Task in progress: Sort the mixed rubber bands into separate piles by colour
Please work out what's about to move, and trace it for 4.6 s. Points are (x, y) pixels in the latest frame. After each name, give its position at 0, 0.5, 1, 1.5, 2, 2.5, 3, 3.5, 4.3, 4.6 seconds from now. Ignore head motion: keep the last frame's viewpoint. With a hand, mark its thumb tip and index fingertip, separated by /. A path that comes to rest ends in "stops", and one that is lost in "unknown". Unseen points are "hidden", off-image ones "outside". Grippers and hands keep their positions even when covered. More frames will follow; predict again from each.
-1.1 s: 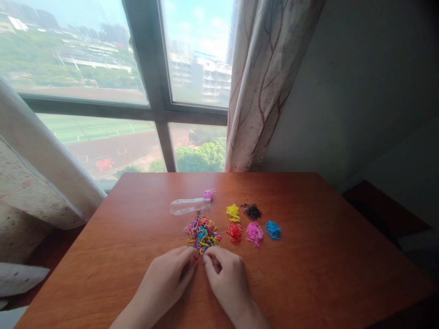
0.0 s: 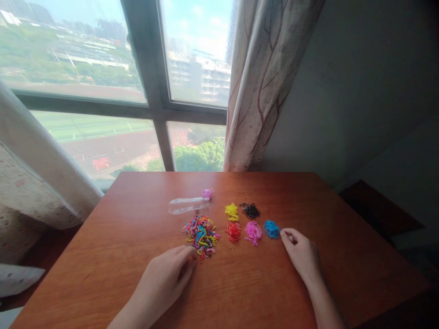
red rubber band: (202, 258) (202, 258) (202, 258) (202, 258) (193, 257) (185, 253) (186, 253) (200, 243) hidden hidden
left hand: (190, 261)/(194, 267) (190, 261)/(195, 267) (200, 264)/(200, 267) (199, 264)/(197, 268) (185, 261)/(190, 263) (179, 254)/(178, 262) (174, 254)/(173, 264) (196, 246)/(196, 251) (216, 235)/(216, 240) (189, 245)/(192, 248)
right hand: (283, 233)/(280, 236) (275, 234)/(272, 236) (221, 260)/(215, 265) (221, 262)/(214, 267) stops

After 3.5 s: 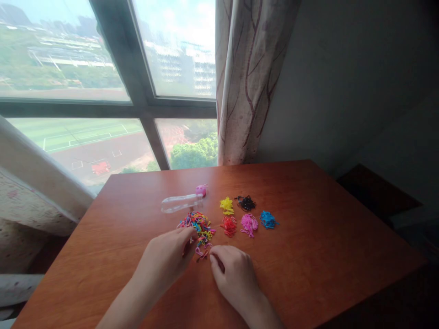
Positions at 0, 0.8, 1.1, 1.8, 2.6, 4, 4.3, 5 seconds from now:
pink rubber band: (203, 251) (203, 251) (203, 251) (203, 251) (197, 252) (245, 219) hidden hidden
left hand: (189, 244)/(191, 248) (210, 231)/(210, 236) (183, 243)/(187, 246) (188, 264)/(199, 260) (191, 257)/(199, 247) (241, 221)/(242, 222) (212, 227)/(216, 231) (191, 256)/(195, 258)
right hand: (216, 258)/(210, 262) (217, 258)/(211, 263) (216, 259)/(209, 262) (212, 256)/(202, 255) (213, 257)/(203, 258) (216, 259)/(210, 264) (214, 259)/(207, 261) (207, 259)/(205, 264)

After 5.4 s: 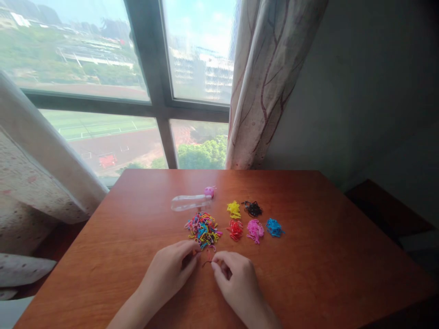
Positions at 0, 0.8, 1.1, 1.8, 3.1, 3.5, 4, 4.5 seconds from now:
black rubber band: (207, 263) (260, 209) (259, 208) hidden hidden hidden hidden hidden
left hand: (194, 256)/(200, 257) (193, 257)/(201, 260) (193, 258)/(201, 260) (194, 256)/(200, 261) (191, 253)/(197, 256) (187, 246)/(191, 246) (194, 251)/(198, 251) (190, 260)/(190, 265)
right hand: (217, 264)/(213, 268) (265, 209)/(263, 212) (265, 210)/(262, 212) (265, 219)/(259, 221) (256, 218)/(252, 219) (227, 250)/(220, 252) (225, 254)/(217, 256) (225, 255)/(217, 256)

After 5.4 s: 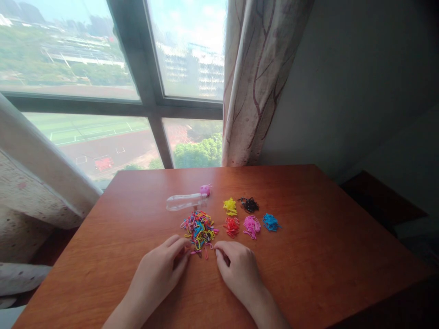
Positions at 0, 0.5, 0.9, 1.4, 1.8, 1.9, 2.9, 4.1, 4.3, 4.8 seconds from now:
yellow rubber band: (197, 246) (199, 245) (199, 245) (199, 245) (199, 245) (200, 245) (229, 206) hidden hidden hidden
left hand: (186, 252)/(192, 251) (193, 250)/(196, 252) (194, 250)/(196, 250) (193, 250)/(196, 251) (194, 249)/(196, 250) (194, 249)/(197, 250) (226, 208)/(226, 211) (189, 244)/(191, 245) (186, 249)/(189, 253) (185, 250)/(192, 252)
right hand: (222, 252)/(214, 253) (222, 251)/(214, 252) (222, 252)/(214, 253) (222, 252)/(214, 254) (222, 252)/(214, 253) (222, 252)/(214, 253) (222, 252)/(212, 251) (220, 254)/(213, 255) (212, 260)/(211, 261) (214, 257)/(211, 264)

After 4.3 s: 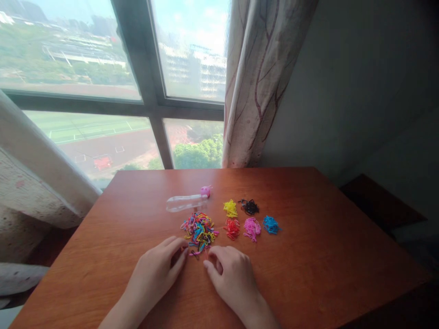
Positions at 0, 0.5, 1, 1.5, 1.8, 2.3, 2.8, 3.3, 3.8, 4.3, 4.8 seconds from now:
red rubber band: (206, 258) (207, 260) (229, 234) (230, 234) hidden hidden hidden hidden hidden hidden hidden
black rubber band: hidden hidden (197, 257) (197, 257) (197, 257) (197, 257) (198, 260) (229, 235) (250, 202) (244, 200) hidden
pink rubber band: hidden (193, 254) (193, 254) (193, 254) (193, 254) (193, 254) (193, 254) (196, 256) (196, 255) (198, 256) (205, 250)
left hand: (186, 250)/(189, 254) (185, 252)/(191, 254) (184, 253)/(191, 255) (184, 253)/(191, 255) (184, 253)/(191, 254) (185, 256)/(193, 257) (191, 258)/(196, 262) (188, 257)/(196, 261) (189, 256)/(194, 261) (188, 257)/(194, 262) (195, 254)/(199, 257)
right hand: (211, 262)/(211, 263) (214, 260)/(211, 267) (232, 239)/(229, 244) (236, 236)/(233, 240) (224, 248)/(220, 253) (216, 259)/(212, 264) (204, 270)/(203, 268) (234, 236)/(231, 240) (254, 201)/(252, 204) (247, 197)/(247, 203) (228, 250)/(221, 253)

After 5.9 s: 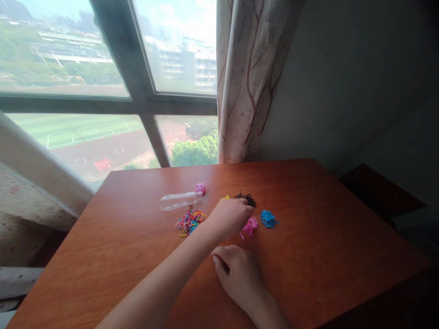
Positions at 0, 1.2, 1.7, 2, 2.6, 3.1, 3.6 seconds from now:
pink rubber band: hidden (212, 240) (215, 233) (223, 232) (230, 240) (237, 241) (250, 239)
left hand: (247, 217)/(247, 221) (187, 251)/(194, 253) stops
right hand: (220, 257)/(214, 261) (220, 253)/(211, 251) (218, 238)/(217, 241) (227, 237)/(226, 241) (237, 244)/(231, 246) (244, 246)/(236, 243) (257, 246)/(249, 243)

